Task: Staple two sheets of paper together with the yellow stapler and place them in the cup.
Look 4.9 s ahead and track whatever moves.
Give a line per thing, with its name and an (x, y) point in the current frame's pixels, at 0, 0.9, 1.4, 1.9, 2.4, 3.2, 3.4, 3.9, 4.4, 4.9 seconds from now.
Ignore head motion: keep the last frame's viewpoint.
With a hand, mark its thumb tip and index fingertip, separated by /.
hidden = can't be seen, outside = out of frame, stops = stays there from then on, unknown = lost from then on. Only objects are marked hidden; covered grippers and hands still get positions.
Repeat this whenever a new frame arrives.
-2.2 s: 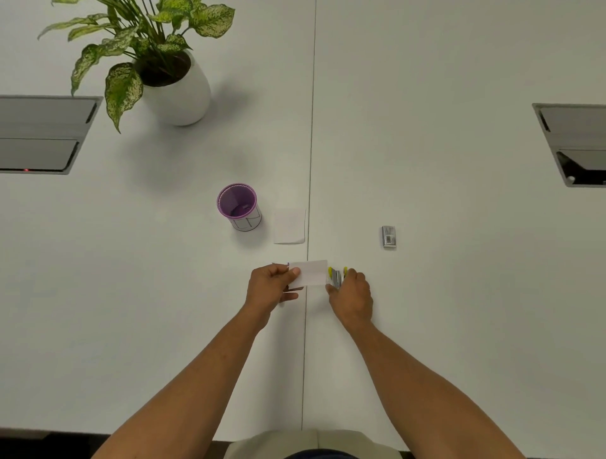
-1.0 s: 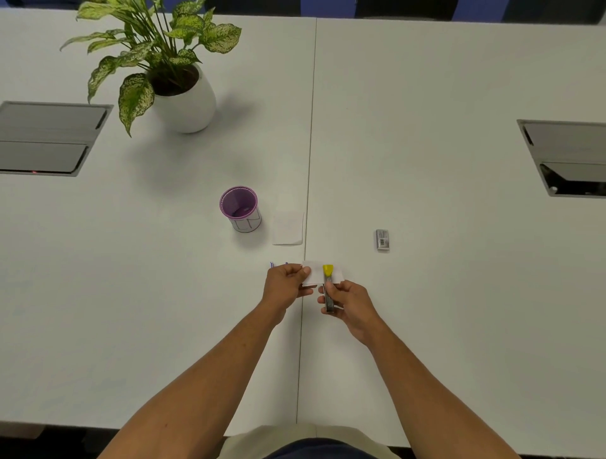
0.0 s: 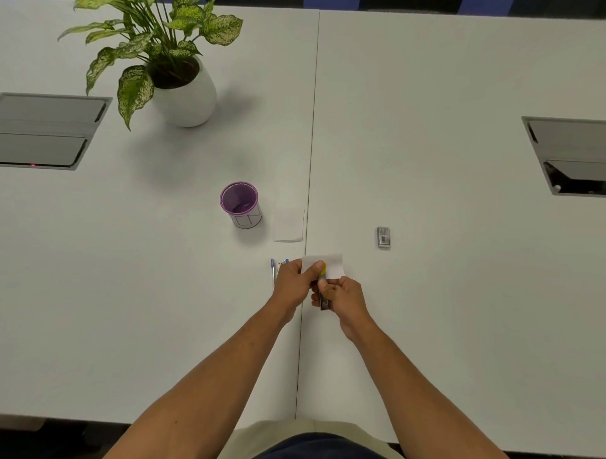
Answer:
small white paper sheets: (324, 265) (315, 260) (318, 273) (316, 283) (309, 289) (292, 284) (289, 283) (284, 271) (272, 241) (255, 200)
yellow stapler: (324, 290) (344, 297) (346, 292) (343, 292) stops
left hand: (322, 261)/(324, 267) (303, 265)/(311, 257) (294, 281)/(313, 269) (292, 283)/(306, 273) (295, 284)/(293, 277) (269, 271)/(281, 279) (265, 269)/(275, 278) (270, 254)/(274, 263) (243, 237)/(245, 239) (222, 197)/(219, 191)
right hand: (318, 279)/(316, 282) (337, 297)/(344, 305) (343, 286)/(358, 289) (329, 288)/(333, 284) (322, 293)/(325, 281) (309, 280)/(310, 279) (305, 278)/(307, 278) (294, 270)/(299, 256) (286, 242)/(288, 239) (269, 198)/(266, 194)

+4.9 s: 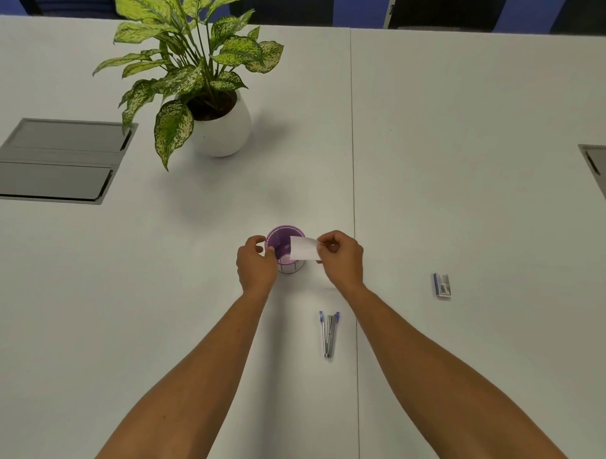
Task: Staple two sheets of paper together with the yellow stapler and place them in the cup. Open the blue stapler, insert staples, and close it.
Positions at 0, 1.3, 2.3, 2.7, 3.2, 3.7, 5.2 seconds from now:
blue stapler: (329, 334) (329, 334) (331, 332) (342, 337) (358, 334) (366, 349) (392, 388)
left hand: (269, 246)/(264, 237) (272, 244)/(266, 234) (325, 327)/(334, 331) (336, 326)/(330, 327) (342, 312)/(347, 322) (328, 304)/(345, 310) (376, 327)/(376, 324)
right hand: (323, 249)/(319, 243) (295, 237)/(305, 230) (332, 320)/(332, 318) (341, 324)/(341, 320) (353, 318)/(347, 323) (385, 320)/(382, 327) (381, 341)/(365, 341)

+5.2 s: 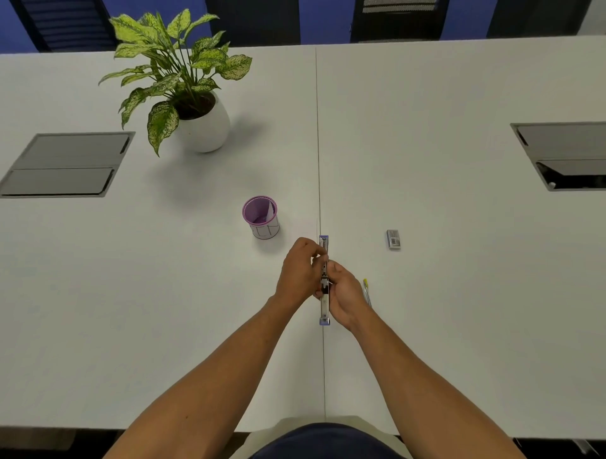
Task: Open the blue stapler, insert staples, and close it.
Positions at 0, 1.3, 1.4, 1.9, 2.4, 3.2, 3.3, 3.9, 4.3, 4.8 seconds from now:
blue stapler: (325, 281) (316, 287) (314, 286) (309, 276) (310, 268) (307, 293) stops
small staple box: (393, 239) (393, 239) (393, 239) (393, 239) (393, 239) (349, 252) (338, 253) (335, 264) stops
left hand: (322, 254)/(323, 253) (311, 280)/(316, 279) (309, 282)/(313, 281) (301, 280)/(306, 281) (312, 277)/(307, 275) (326, 271)/(322, 256) (329, 275)/(328, 254) (325, 268)/(327, 261) (330, 278)/(327, 262) (328, 276)/(326, 261)
right hand: (327, 265)/(314, 265) (325, 281)/(312, 283) (324, 284)/(315, 284) (349, 286)/(345, 284) (385, 250)/(387, 246) (343, 254)/(346, 244) (334, 257)/(339, 244) (330, 262)/(341, 262) (333, 265)/(341, 267) (340, 264)/(340, 267)

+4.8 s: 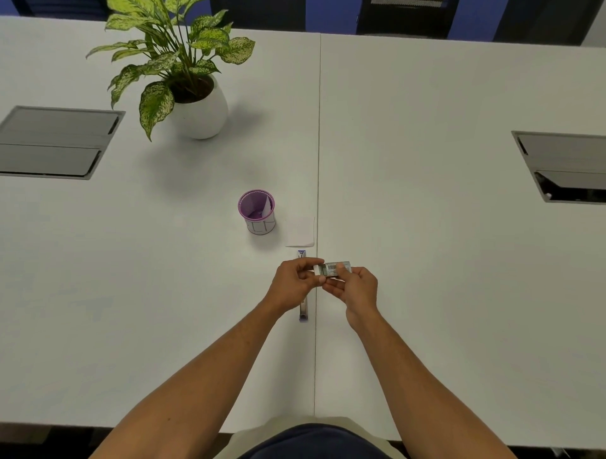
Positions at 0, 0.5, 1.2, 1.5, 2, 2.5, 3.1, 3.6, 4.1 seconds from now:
strip of staples: hidden hidden hidden hidden (315, 256) (286, 276) (292, 281) hidden hidden
left hand: (326, 279)/(324, 263) (323, 275)/(324, 260) (322, 265)/(319, 265) (324, 264)/(319, 268) (313, 257)/(313, 263) (286, 275)/(281, 278) (278, 259)/(278, 264) (325, 266)/(326, 262) (332, 269)/(328, 267)
right hand: (339, 266)/(338, 270) (344, 265)/(339, 265) (337, 264)/(341, 262) (339, 267)/(343, 265) (341, 267)/(345, 266) (348, 270)/(352, 271) (347, 268)/(350, 269) (347, 266)/(348, 267) (340, 264)/(347, 261)

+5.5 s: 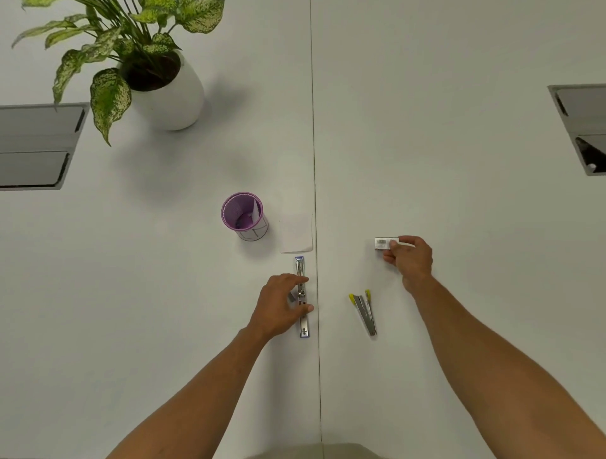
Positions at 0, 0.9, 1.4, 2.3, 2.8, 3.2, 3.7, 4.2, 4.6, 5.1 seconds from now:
blue stapler: (302, 296) (301, 300) (306, 339) (315, 352) (313, 354) (309, 368) (309, 371) (307, 367) stops
strip of staples: hidden hidden hidden hidden (301, 290) (315, 292) (317, 287) (315, 288) (317, 290) hidden
left hand: (312, 307)/(306, 279) (294, 293)/(298, 292) (308, 308)/(314, 306) (287, 303)/(291, 310) (295, 286)/(301, 291) (311, 289)/(317, 292) (310, 283)/(316, 282) (311, 285)/(315, 286) (319, 290)/(318, 285) (321, 301)/(312, 276)
right hand: (393, 245)/(399, 240) (356, 271)/(355, 270) (319, 287)/(304, 292) (323, 305)/(311, 303) (323, 304)/(310, 300) (320, 306)/(305, 300) stops

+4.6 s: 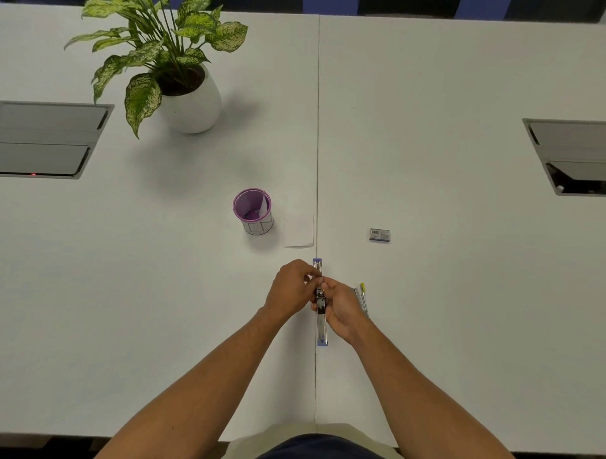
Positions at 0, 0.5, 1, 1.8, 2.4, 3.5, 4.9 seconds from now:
blue stapler: (320, 302) (321, 303) (318, 308) (318, 310) (323, 308) (320, 306) (307, 278)
left hand: (320, 276)/(319, 272) (321, 286)/(313, 265) (309, 279)/(311, 288) (305, 269)/(307, 276) (308, 265)/(312, 264) (310, 272)/(308, 262) (309, 279)/(304, 259)
right hand: (321, 287)/(307, 282) (321, 289)/(306, 282) (318, 297)/(302, 290) (312, 293)/(301, 284) (314, 286)/(308, 279) (316, 286)/(302, 278) (323, 268)/(310, 277)

